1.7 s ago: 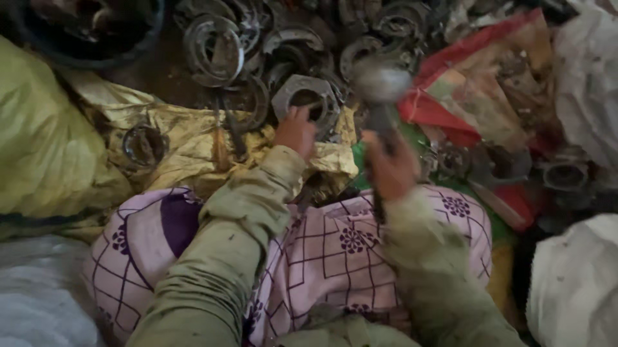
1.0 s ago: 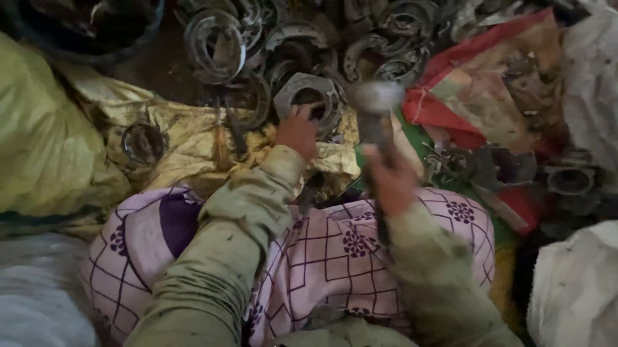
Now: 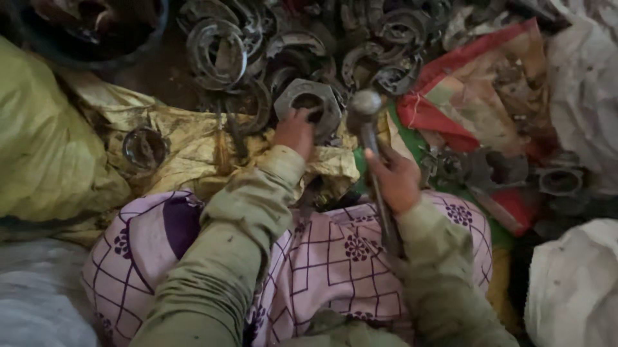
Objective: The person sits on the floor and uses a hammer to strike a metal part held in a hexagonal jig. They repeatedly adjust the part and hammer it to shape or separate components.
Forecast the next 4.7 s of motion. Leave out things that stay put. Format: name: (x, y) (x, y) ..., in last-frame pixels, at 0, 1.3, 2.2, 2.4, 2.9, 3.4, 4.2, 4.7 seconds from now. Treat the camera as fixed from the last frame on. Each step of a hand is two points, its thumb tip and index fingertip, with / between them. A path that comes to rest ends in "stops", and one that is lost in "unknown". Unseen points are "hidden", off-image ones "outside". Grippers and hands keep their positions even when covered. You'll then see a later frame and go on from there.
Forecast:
metal hammer: (369, 140) (369, 130) (376, 129) (370, 138) (354, 167) stops
curved metal brake shoe: (323, 108) (320, 108) (319, 102) (324, 93) (326, 122) (336, 137) stops
left hand: (305, 132)/(306, 132) (304, 137)/(302, 136) (315, 118)/(308, 113) (302, 102)/(300, 107) (302, 108)/(311, 100) (327, 112)/(331, 125) (330, 112)/(321, 133) (332, 111)/(324, 129)
right hand: (369, 157)/(370, 146) (367, 138)/(362, 139) (370, 141)/(367, 144) (356, 146)/(360, 145) (353, 154)/(357, 149) (360, 144)/(351, 144) (349, 149)/(350, 135) (358, 141)/(365, 129)

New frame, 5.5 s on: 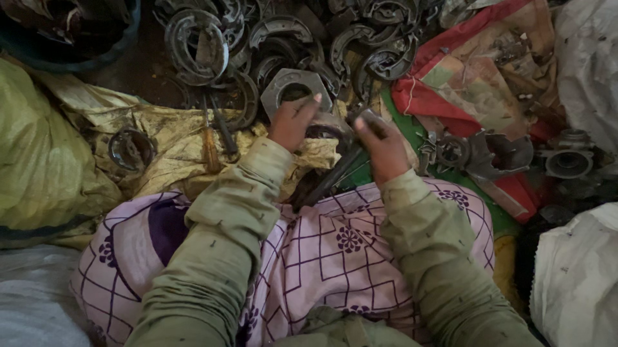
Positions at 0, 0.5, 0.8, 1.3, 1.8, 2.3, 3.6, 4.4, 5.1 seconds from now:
curved metal brake shoe: (330, 123) (333, 130) (328, 122) (330, 122) (333, 138) (333, 136) (354, 111) (239, 30) (249, 76)
left hand: (318, 98)/(321, 101) (321, 104)/(323, 122) (312, 95)/(319, 110) (312, 98)/(319, 110) (332, 113)/(317, 134) (332, 113)/(319, 131) (348, 136)/(349, 109) (239, 52)/(244, 40) (262, 99)/(244, 66)
right hand: (363, 124)/(360, 119) (358, 127)/(358, 114) (355, 129)/(350, 126) (360, 134)/(362, 112) (345, 145)/(342, 135) (350, 133)/(351, 117) (367, 124)/(362, 117) (353, 115)/(357, 105) (347, 127)/(337, 133)

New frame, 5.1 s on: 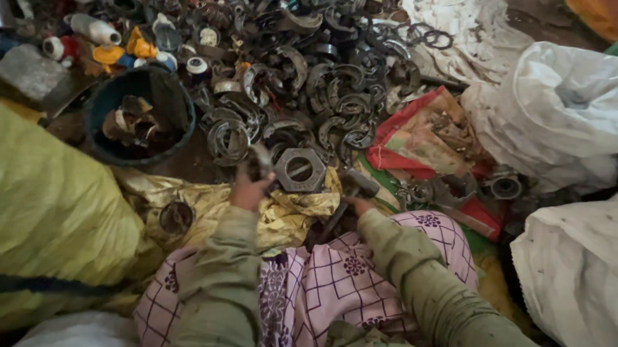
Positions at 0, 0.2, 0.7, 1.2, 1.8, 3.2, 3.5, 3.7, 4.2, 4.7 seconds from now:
metal hammer: (348, 200) (351, 196) (353, 195) (352, 192) (357, 193) (344, 185) (354, 172) (335, 184) (340, 180) (352, 175)
curved metal brake shoe: (261, 160) (284, 173) (290, 185) (295, 171) (307, 173) stops
left hand: (272, 174)/(257, 154) (291, 188)/(279, 169) (291, 207)/(286, 197) (291, 193)/(291, 179) (297, 193)/(301, 182) (294, 199)/(300, 189) (301, 200)/(303, 189) (296, 194)/(300, 188) (297, 197)/(301, 191) (300, 202)/(302, 194)
right hand: (338, 190)/(332, 196) (341, 180)/(336, 190) (345, 180)/(338, 187) (334, 180)/(333, 188) (344, 177)/(342, 183) (332, 204)/(337, 191) (348, 201)/(350, 190) (329, 205)/(331, 196) (334, 206)/(339, 192) (344, 205)/(348, 188)

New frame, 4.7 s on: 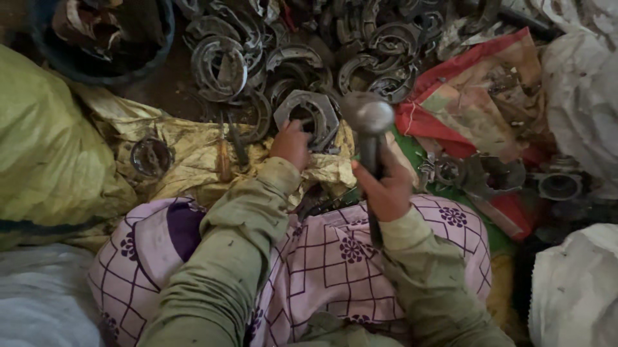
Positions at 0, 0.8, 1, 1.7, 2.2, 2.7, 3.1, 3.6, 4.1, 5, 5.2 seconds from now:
metal hammer: (369, 147) (338, 152) (357, 151) (365, 148) (342, 150) (332, 150) (354, 150) (356, 160) stops
curved metal brake shoe: (316, 115) (308, 117) (313, 117) (316, 118) (311, 118) (303, 115) (306, 119) (315, 119) (317, 120) (316, 125) (316, 126)
left hand: (305, 150)/(308, 142) (295, 139)/(297, 134) (300, 147)/(300, 142) (302, 149)/(306, 142) (290, 141)/(293, 139) (290, 138)/(292, 132) (295, 152)/(294, 136) (291, 145)/(299, 129) (308, 157)/(310, 131) (289, 129)/(294, 114) (304, 132)/(301, 117)
right hand: (352, 169)/(362, 149) (333, 165)/(342, 150) (347, 167)/(353, 154) (354, 172)/(360, 157) (335, 164)/(343, 150) (327, 164)/(335, 146) (349, 158)/(346, 161) (352, 156)/(355, 162) stops

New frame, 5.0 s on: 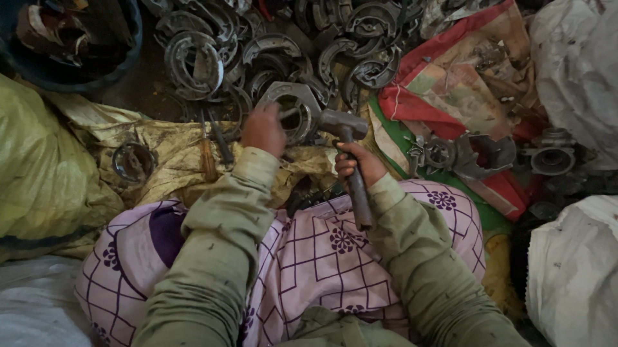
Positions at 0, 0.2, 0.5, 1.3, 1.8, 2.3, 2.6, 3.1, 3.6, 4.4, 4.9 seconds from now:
left hand: (276, 122)/(280, 107) (290, 124)/(286, 109) (308, 146)/(307, 122) (287, 118)/(289, 108) (313, 131)/(297, 115) (291, 108)/(289, 107) (291, 109)/(286, 119) (300, 143)/(289, 125) (291, 134)/(292, 120) (288, 136)/(294, 122) (304, 133)/(299, 123)

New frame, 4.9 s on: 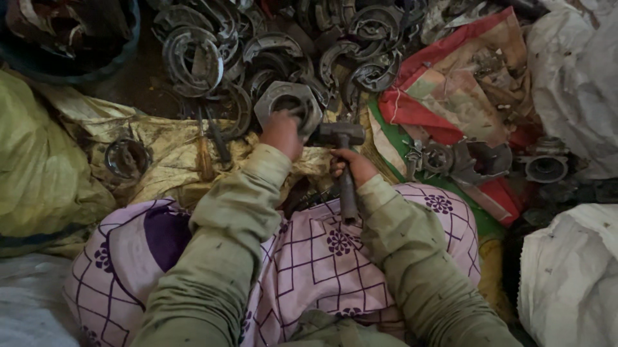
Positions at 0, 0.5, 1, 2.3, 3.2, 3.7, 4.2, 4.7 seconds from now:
metal hammer: (345, 156) (345, 156) (344, 156) (341, 164) (334, 180) stops
curved metal brake shoe: (303, 111) (309, 118) (308, 118) (278, 39) stops
curved metal brake shoe: hidden hidden hidden hidden hidden (395, 47) (329, 137) (322, 141)
left hand: (302, 134)/(297, 124) (299, 127)/(294, 109) (298, 128)/(291, 110) (174, 92)/(165, 81) (208, 73)/(206, 65) (218, 74)/(216, 64) (292, 137)/(301, 134) (280, 140)/(290, 132)
right hand: (333, 148)/(335, 152) (335, 148)/(339, 152) (336, 149)/(340, 153) (329, 149)/(346, 138) (329, 51)/outside (395, 66)/(399, 54) (364, 136)/(343, 139) (335, 156)/(335, 136)

